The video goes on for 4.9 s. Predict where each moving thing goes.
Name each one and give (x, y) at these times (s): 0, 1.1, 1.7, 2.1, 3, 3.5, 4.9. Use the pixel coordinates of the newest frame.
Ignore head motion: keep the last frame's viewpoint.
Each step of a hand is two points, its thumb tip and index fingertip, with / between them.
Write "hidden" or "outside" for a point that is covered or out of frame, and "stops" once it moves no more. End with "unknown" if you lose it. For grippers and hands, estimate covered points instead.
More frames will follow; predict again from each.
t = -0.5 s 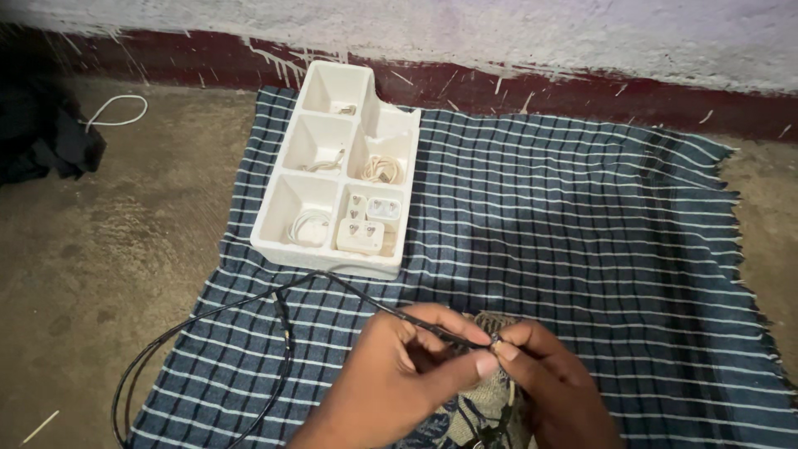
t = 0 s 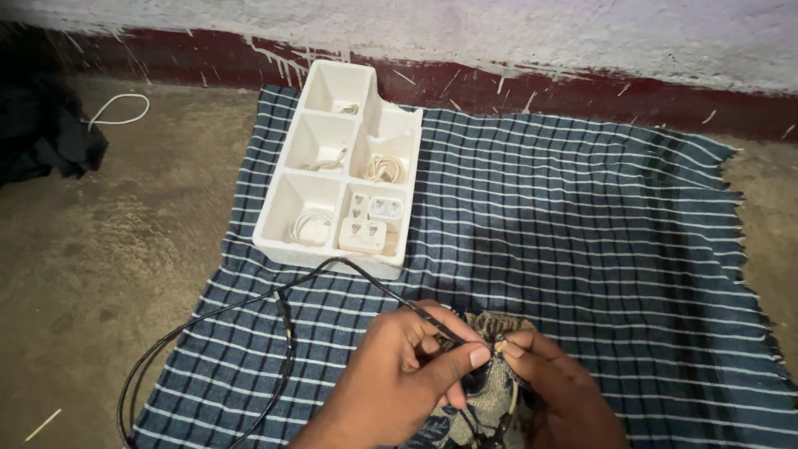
black cable: (337, 259) (333, 252) (336, 251) (332, 248) (344, 259) (342, 251) (382, 290)
navy and beige leaf-patterned cloth bag: (489, 399) (483, 398) (493, 396) (486, 399) (499, 399) (494, 399) (488, 366)
left hand: (484, 352)/(481, 356) (477, 344)/(473, 350) (485, 349)/(479, 358) (478, 339)/(471, 353) (484, 358)/(484, 367) (486, 354)/(480, 368) (502, 433)/(492, 436)
right hand: (521, 346)/(499, 343) (503, 344)/(486, 350) (528, 330)/(510, 340) (502, 343)/(485, 340) (514, 349)/(487, 349) (516, 330)/(481, 341) (534, 333)/(496, 336)

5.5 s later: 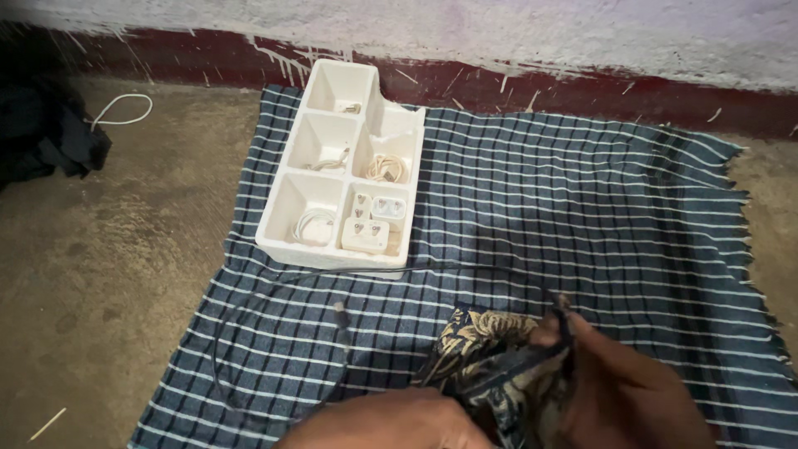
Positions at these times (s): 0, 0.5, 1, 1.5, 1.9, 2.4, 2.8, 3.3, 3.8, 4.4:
black cable: (436, 266) (549, 146) (549, 152) (528, 145) (483, 249) (464, 253) (454, 270) (458, 292) (470, 317) (482, 351)
navy and beige leaf-patterned cloth bag: (505, 380) (531, 373) (519, 373) (508, 379) (504, 378) (504, 379) (507, 374) (517, 368) (507, 372) (513, 374)
left hand: outside (454, 444)/outside (460, 349)/(430, 376) (489, 345)/(459, 360) (437, 301)/(414, 295) (465, 328)/(451, 336) (461, 311)/(435, 284) (440, 298)/(428, 300) (464, 327)/(455, 323) (492, 363)/(475, 364)
right hand: (584, 317)/(544, 317) (673, 297)/(639, 291) (654, 289)/(627, 283) (602, 314)/(581, 306) (605, 307)/(575, 311) (605, 305)/(582, 301) (607, 309)/(579, 306) (645, 292)/(615, 288) (620, 306)/(595, 303) (594, 314)/(566, 320)

